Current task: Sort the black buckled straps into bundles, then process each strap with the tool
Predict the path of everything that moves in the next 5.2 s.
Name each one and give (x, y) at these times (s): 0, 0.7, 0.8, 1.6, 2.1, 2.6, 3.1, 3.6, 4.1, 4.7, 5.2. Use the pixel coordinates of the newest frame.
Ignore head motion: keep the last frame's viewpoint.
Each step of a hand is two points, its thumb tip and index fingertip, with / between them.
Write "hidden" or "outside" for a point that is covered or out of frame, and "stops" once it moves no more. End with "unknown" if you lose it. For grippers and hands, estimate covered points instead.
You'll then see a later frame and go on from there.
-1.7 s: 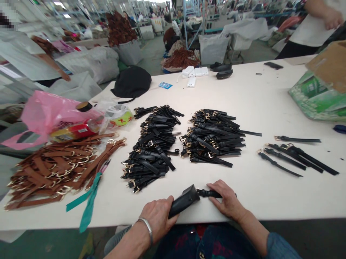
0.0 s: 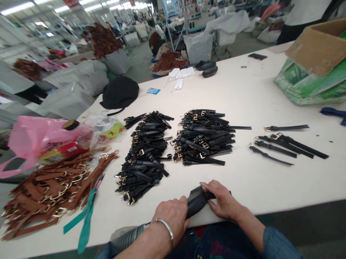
black handheld tool with hose: (195, 201) (188, 205) (191, 204) (183, 201) (178, 205) (179, 208) (182, 205) (179, 203) (191, 202) (197, 200) (184, 204)
left hand: (184, 218)/(182, 209) (181, 218)/(178, 211) (182, 220)/(180, 211) (176, 215)/(172, 211) (172, 220)/(168, 216) (171, 223)/(167, 220) (175, 220)/(171, 214) (174, 216)/(169, 212) (184, 216)/(180, 210) (187, 215)/(184, 206) (175, 217)/(171, 211)
right hand: (211, 202)/(201, 184) (212, 203)/(202, 182) (213, 203)/(202, 182) (207, 202)/(202, 195) (200, 202)/(198, 194) (201, 202)/(198, 196) (203, 202)/(197, 196) (208, 201)/(200, 190) (211, 201)/(206, 194) stops

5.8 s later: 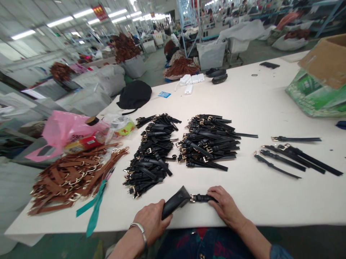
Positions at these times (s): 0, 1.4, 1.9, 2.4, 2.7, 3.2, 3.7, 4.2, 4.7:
black handheld tool with hose: (175, 202) hidden hidden (163, 213) (164, 212) (165, 212) (174, 206) (175, 211) (173, 205)
black buckled strap: (210, 199) (232, 182) (267, 161) stops
black buckled strap: (209, 165) (209, 165) (209, 165) (211, 169) (203, 190) (204, 199) stops
right hand: (211, 201)/(206, 196) (229, 185)/(226, 177) (236, 168)/(235, 161) (215, 173)/(214, 168) (206, 192)/(203, 191) (210, 202)/(205, 195) (203, 202)/(198, 195) (202, 202)/(196, 195) (200, 201)/(197, 195)

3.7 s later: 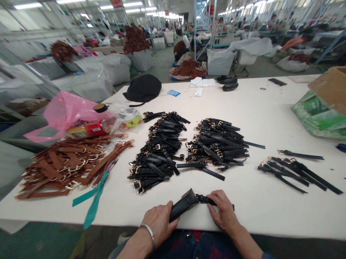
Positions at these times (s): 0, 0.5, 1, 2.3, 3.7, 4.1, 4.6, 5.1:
black handheld tool with hose: (182, 205) (183, 211) (182, 205) (186, 203) stops
left hand: (176, 218)/(172, 213) (175, 224)/(172, 218) (174, 218)/(171, 213) (179, 214)/(175, 208) (182, 211)/(177, 207) (180, 214)/(175, 210) stops
right hand: (211, 204)/(206, 198) (209, 204)/(204, 197) (207, 204)/(204, 197) (205, 196)/(204, 198) (212, 204)/(209, 198) stops

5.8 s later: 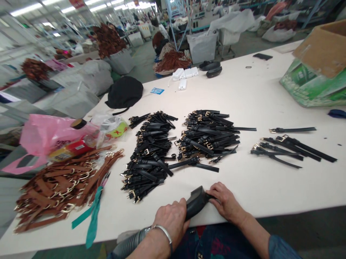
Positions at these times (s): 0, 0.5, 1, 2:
black handheld tool with hose: (195, 203) (187, 202) (181, 192) (185, 196)
left hand: (184, 220)/(183, 212) (178, 219)/(175, 213) (177, 206)/(172, 203) (180, 210)/(176, 208)

